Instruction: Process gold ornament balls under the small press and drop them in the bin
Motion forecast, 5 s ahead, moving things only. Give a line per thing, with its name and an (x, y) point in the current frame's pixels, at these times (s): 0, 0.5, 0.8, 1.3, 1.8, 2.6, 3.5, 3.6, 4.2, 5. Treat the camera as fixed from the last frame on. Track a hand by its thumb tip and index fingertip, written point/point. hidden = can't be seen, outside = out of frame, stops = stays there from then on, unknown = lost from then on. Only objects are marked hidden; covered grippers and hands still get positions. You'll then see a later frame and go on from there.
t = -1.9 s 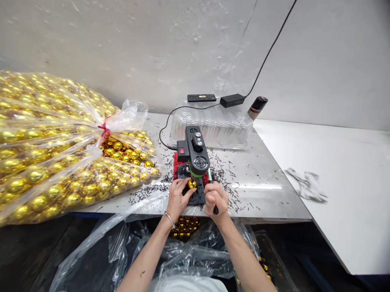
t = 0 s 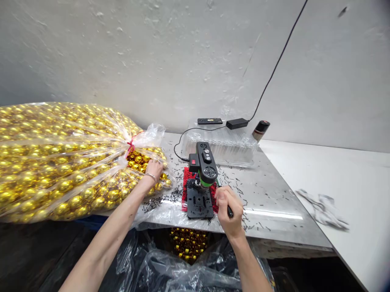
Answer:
press lever with black grip: (229, 211) (231, 209) (231, 210) (231, 213) (222, 219) (232, 212) (229, 212) (228, 212) (229, 212) (223, 217)
gold ornament ball: hidden (183, 194) (194, 195) (201, 198) (200, 199) (201, 240) hidden hidden hidden hidden
gold ornament ball: hidden hidden hidden hidden hidden hidden (164, 171) (161, 177) (195, 196) (200, 197)
left hand: (161, 169)/(163, 169) (185, 194)/(185, 191) (198, 196)/(194, 191) (202, 202)/(200, 192) (202, 201)/(200, 193) (199, 245)/(203, 231) (169, 173)/(167, 169) (164, 178)/(164, 174) (199, 198)/(195, 191) (201, 201)/(200, 192)
right hand: (220, 195)/(217, 206) (222, 192)/(219, 204) (221, 194)/(217, 204) (223, 196)/(218, 208) (218, 207)/(213, 213) (222, 194)/(219, 207) (221, 196)/(218, 208) (221, 196)/(218, 208) (221, 197)/(217, 208) (218, 204)/(213, 212)

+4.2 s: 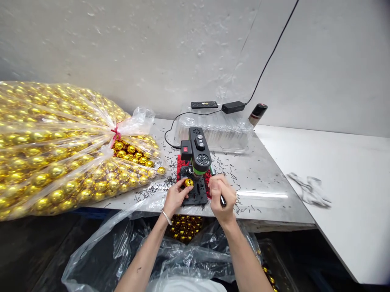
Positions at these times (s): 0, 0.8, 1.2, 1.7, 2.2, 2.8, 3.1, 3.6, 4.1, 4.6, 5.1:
press lever with black grip: (222, 200) (217, 204) (212, 203) (225, 196) (223, 198) (221, 200) (220, 200) (222, 200) (222, 202) (215, 205) (226, 197)
gold ornament ball: (189, 183) (194, 184) (194, 183) (195, 211) hidden hidden hidden hidden hidden hidden hidden
gold ornament ball: (161, 171) (161, 171) (161, 171) (161, 171) (162, 170) (158, 173) (176, 184) (191, 184) (195, 185) (195, 185) (192, 191)
left hand: (193, 185)/(190, 178) (195, 188)/(194, 180) (195, 188)/(194, 180) (195, 216)/(198, 204) (161, 164)/(160, 164) (158, 172)/(160, 166) (174, 184)/(176, 177) (193, 187)/(191, 180) (198, 188)/(196, 180) (197, 188)/(195, 181) (194, 198)/(193, 187)
right hand: (215, 185)/(211, 196) (212, 192)/(207, 200) (209, 196)/(204, 200) (217, 179)/(214, 193) (215, 182)/(211, 195) (214, 184)/(210, 197) (214, 184)/(211, 197) (215, 185)/(210, 197) (214, 187)/(208, 195) (213, 195)/(205, 199) (218, 181)/(214, 194)

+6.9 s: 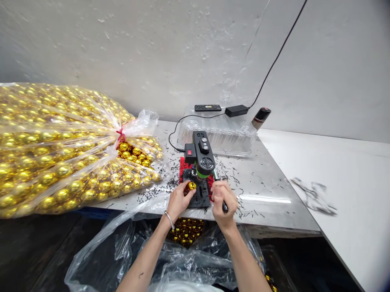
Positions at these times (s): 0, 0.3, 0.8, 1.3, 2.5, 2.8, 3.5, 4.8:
gold ornament ball: hidden hidden hidden hidden hidden hidden (185, 186) (197, 187)
left hand: (194, 189)/(192, 181) (196, 189)/(195, 181) (196, 190)/(197, 182) (198, 191)/(198, 182) (157, 169)/(160, 163) (154, 164)/(154, 163) (187, 186)/(186, 177) (200, 191)/(197, 183)
right hand: (218, 190)/(213, 202) (218, 190)/(214, 202) (218, 191)/(213, 203) (216, 198)/(209, 203) (218, 188)/(214, 200) (218, 189)/(213, 201) (218, 189)/(213, 201) (217, 198)/(209, 202)

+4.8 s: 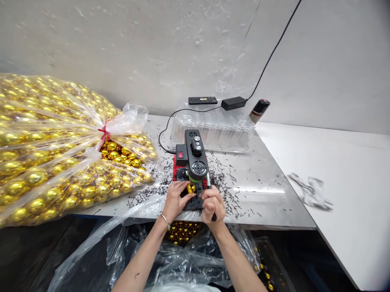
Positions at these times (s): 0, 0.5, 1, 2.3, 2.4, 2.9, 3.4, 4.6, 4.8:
press lever with black grip: (213, 215) (226, 208) (220, 213) (225, 208) (224, 209) (214, 216) (214, 217) (219, 214) (218, 213)
gold ornament ball: hidden hidden hidden hidden hidden hidden hidden (147, 163) (141, 178)
left hand: (194, 192)/(191, 183) (193, 197)/(189, 185) (152, 177)/(156, 170) (189, 190)/(187, 181) (191, 192)/(189, 182) (194, 191)/(191, 183) (194, 191)/(191, 182) (155, 163)/(151, 160) (143, 177)/(145, 170)
right hand: (210, 204)/(203, 207) (215, 191)/(212, 206) (212, 195)/(208, 209) (215, 188)/(213, 206) (216, 189)/(212, 205) (210, 203)/(203, 210) (210, 202)/(204, 210) (211, 196)/(206, 210) (212, 196)/(207, 209)

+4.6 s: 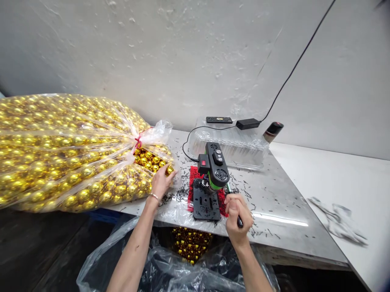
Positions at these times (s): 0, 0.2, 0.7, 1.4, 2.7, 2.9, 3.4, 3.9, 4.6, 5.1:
gold ornament ball: (169, 170) (165, 181) (195, 196) (206, 198) hidden hidden hidden hidden hidden hidden
gold ornament ball: hidden hidden hidden hidden hidden hidden hidden (178, 190) (204, 196) (207, 197)
left hand: (176, 171)/(172, 168) (169, 180)/(168, 175) (198, 196)/(195, 189) (209, 200)/(207, 193) (203, 246)/(199, 225) (172, 181)/(177, 177) (176, 170)/(174, 171) (177, 190)/(176, 187) (206, 199)/(204, 190) (208, 201)/(207, 193)

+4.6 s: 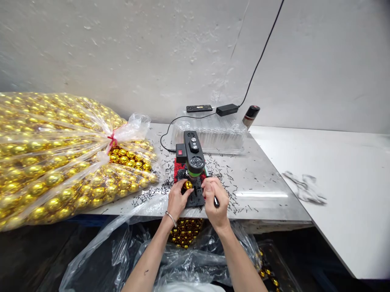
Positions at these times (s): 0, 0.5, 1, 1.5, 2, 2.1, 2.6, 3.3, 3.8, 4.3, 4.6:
press lever with black grip: (216, 200) (215, 204) (206, 205) (219, 196) (217, 200) (217, 200) (216, 201) (215, 202) (215, 203) (214, 204) (212, 206)
gold ornament ball: (188, 186) (191, 186) (191, 187) (189, 208) hidden hidden hidden hidden hidden hidden hidden
gold ornament ball: hidden hidden hidden hidden hidden hidden (145, 175) (185, 189) (189, 188) stops
left hand: (191, 188)/(188, 180) (193, 190)/(192, 182) (193, 190)/(191, 182) (189, 213)/(189, 200) (151, 168)/(153, 167) (150, 164)/(152, 167) (146, 174)/(146, 169) (188, 190)/(186, 184) (192, 190)/(190, 187) (194, 190)/(191, 183) (194, 190)/(191, 183)
right hand: (209, 186)/(204, 197) (209, 191)/(202, 199) (205, 196)/(200, 201) (210, 180)/(208, 195) (208, 184)/(205, 197) (208, 185)/(205, 197) (208, 186)/(205, 199) (208, 188)/(205, 199) (208, 188)/(203, 199) (208, 191)/(203, 200) (208, 195)/(202, 201)

